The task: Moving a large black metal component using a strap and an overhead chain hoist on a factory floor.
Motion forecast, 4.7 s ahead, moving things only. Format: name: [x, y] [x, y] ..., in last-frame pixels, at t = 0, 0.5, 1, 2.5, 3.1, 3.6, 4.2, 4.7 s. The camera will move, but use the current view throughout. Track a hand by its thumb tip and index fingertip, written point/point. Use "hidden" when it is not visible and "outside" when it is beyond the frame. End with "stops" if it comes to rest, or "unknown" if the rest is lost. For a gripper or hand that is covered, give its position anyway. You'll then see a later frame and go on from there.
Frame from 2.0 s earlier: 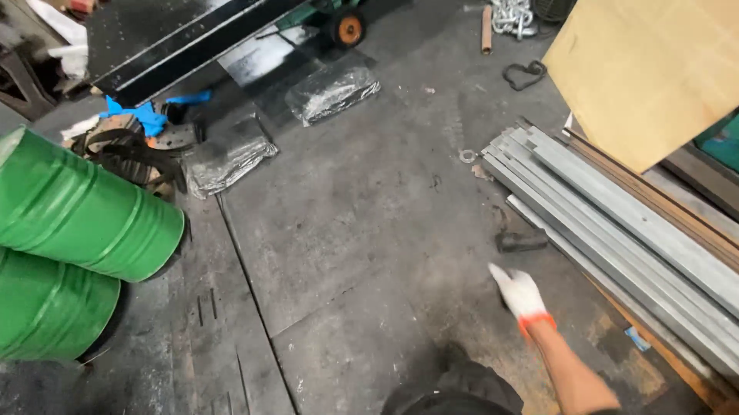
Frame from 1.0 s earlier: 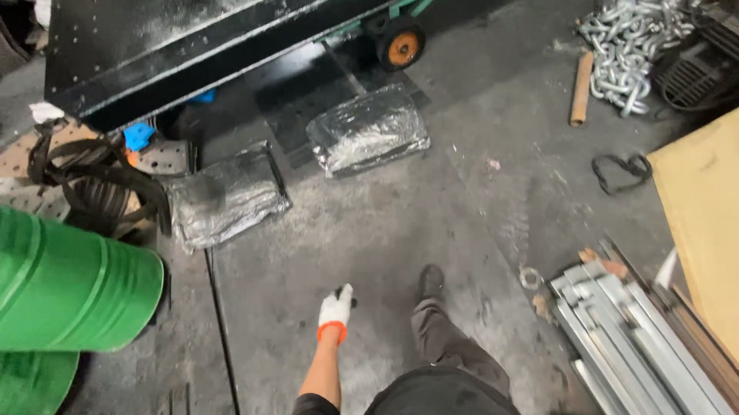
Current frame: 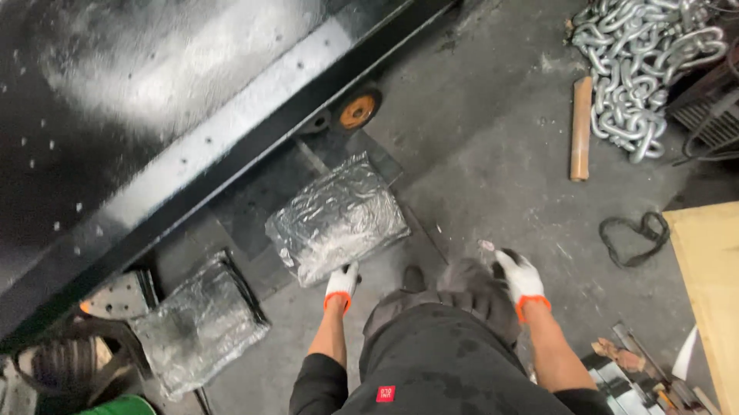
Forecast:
left hand: [356, 263]/[355, 269] [419, 99]/[410, 115] outside outside outside outside outside outside
right hand: [497, 250]/[494, 252] [536, 68]/[536, 75] outside outside outside outside outside outside

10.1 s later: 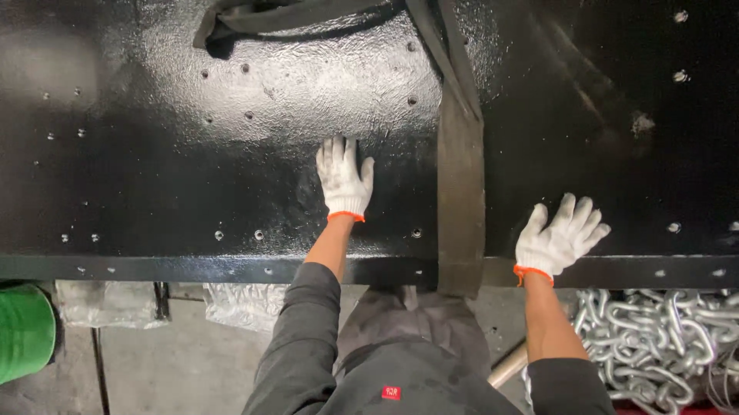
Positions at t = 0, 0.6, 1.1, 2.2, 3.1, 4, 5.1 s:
plastic-wrapped hoist remote control: hidden hidden hidden hidden hidden outside [343, 155]
left hand: [370, 160]/[350, 138] [372, 155]/[352, 132] [370, 155]/[350, 133] [363, 142]/[344, 117] [360, 132]/[344, 108] [381, 82]/[396, 96] [345, 152]/[367, 118]
right hand: [539, 208]/[569, 201] [537, 205]/[568, 199] [488, 170]/[535, 140] [382, 197]/[392, 157] [419, 131]/[432, 108] outside [397, 161]/[420, 111]

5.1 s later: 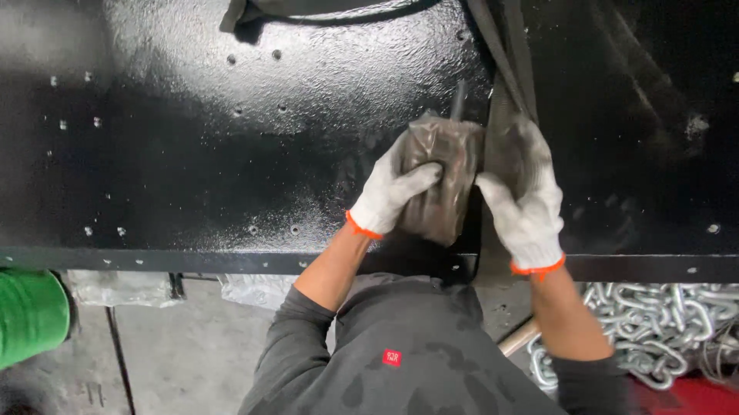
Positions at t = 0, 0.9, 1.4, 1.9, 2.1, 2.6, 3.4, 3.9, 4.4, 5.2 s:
plastic-wrapped hoist remote control: [441, 179] [438, 187] [428, 194] [393, 167] [369, 148] [352, 142] [306, 57] outside outside outside
dark knotted lifting strap: [497, 40] [497, 40] [497, 40] [497, 40] [497, 40] [497, 40] outside outside outside outside
left hand: [438, 172]/[448, 127] [431, 205]/[414, 141] [416, 203]/[415, 154] [382, 166]/[377, 132] [359, 148]/[350, 123] [338, 140]/[338, 117] [287, 62]/[298, 51] outside outside outside
right hand: [485, 178]/[516, 127] [470, 215]/[461, 180] [454, 217]/[454, 190] [444, 208]/[452, 176] [438, 190]/[450, 154] [359, 76]/[363, 29] outside outside outside outside

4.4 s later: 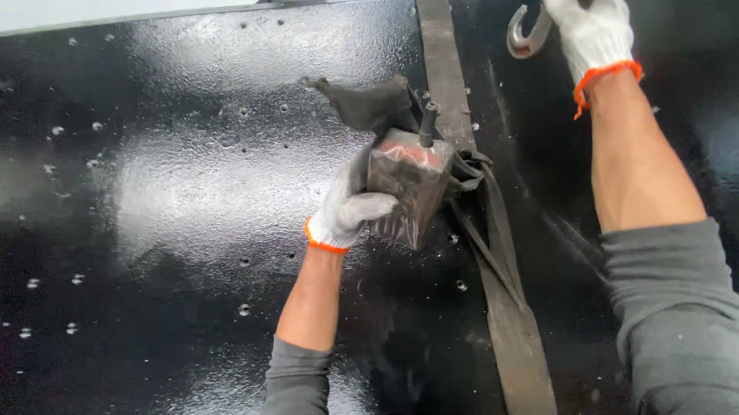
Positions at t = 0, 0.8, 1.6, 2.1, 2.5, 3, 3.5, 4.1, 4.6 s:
plastic-wrapped hoist remote control: [408, 188] [454, 251] [498, 293] [441, 349] [470, 288] [481, 291] [460, 289] [472, 281] [469, 268]
dark knotted lifting strap: [445, 144] [454, 171] [502, 199] [527, 218] [547, 219] [553, 219] [559, 219] [561, 220] [555, 234]
rusty hoist chain with hook: [531, 31] [521, 76] [653, 153] outside outside outside outside [691, 212] [661, 221]
left hand: [388, 207]/[393, 144] [423, 262]/[432, 191] [470, 316]/[491, 250] [433, 352]/[451, 290] [461, 286]/[454, 242] [483, 319]/[444, 230] [454, 313]/[442, 238] [467, 313]/[448, 225] [457, 258]/[454, 219]
right hand: [560, 0]/outside [498, 96]/[473, 98] [555, 182]/[523, 166] outside/[708, 203] outside unknown

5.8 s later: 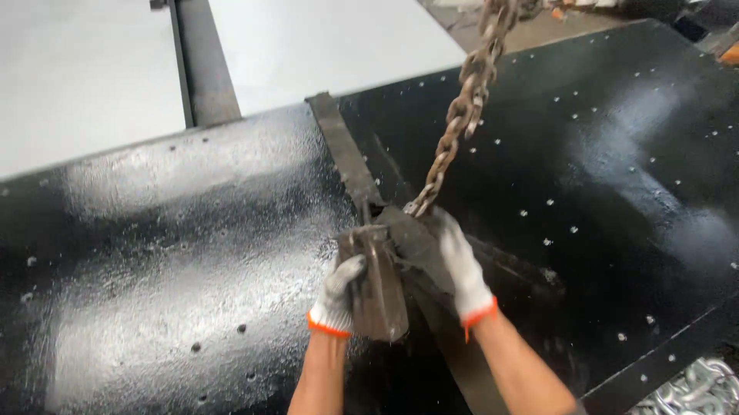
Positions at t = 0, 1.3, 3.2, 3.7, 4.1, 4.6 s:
plastic-wrapped hoist remote control: [373, 282] [437, 309] [317, 385] [319, 403] [320, 405] outside
dark knotted lifting strap: [406, 236] [466, 255] hidden hidden [396, 216] [396, 216]
rusty hoist chain with hook: [462, 115] [540, 125] hidden hidden hidden hidden
left hand: [360, 262]/[370, 234] [419, 274]/[423, 238] [308, 387]/[312, 370] [303, 385]/[307, 375] [299, 393]/[298, 389] outside
right hand: [436, 236]/[430, 216] [450, 261]/[495, 215] unknown

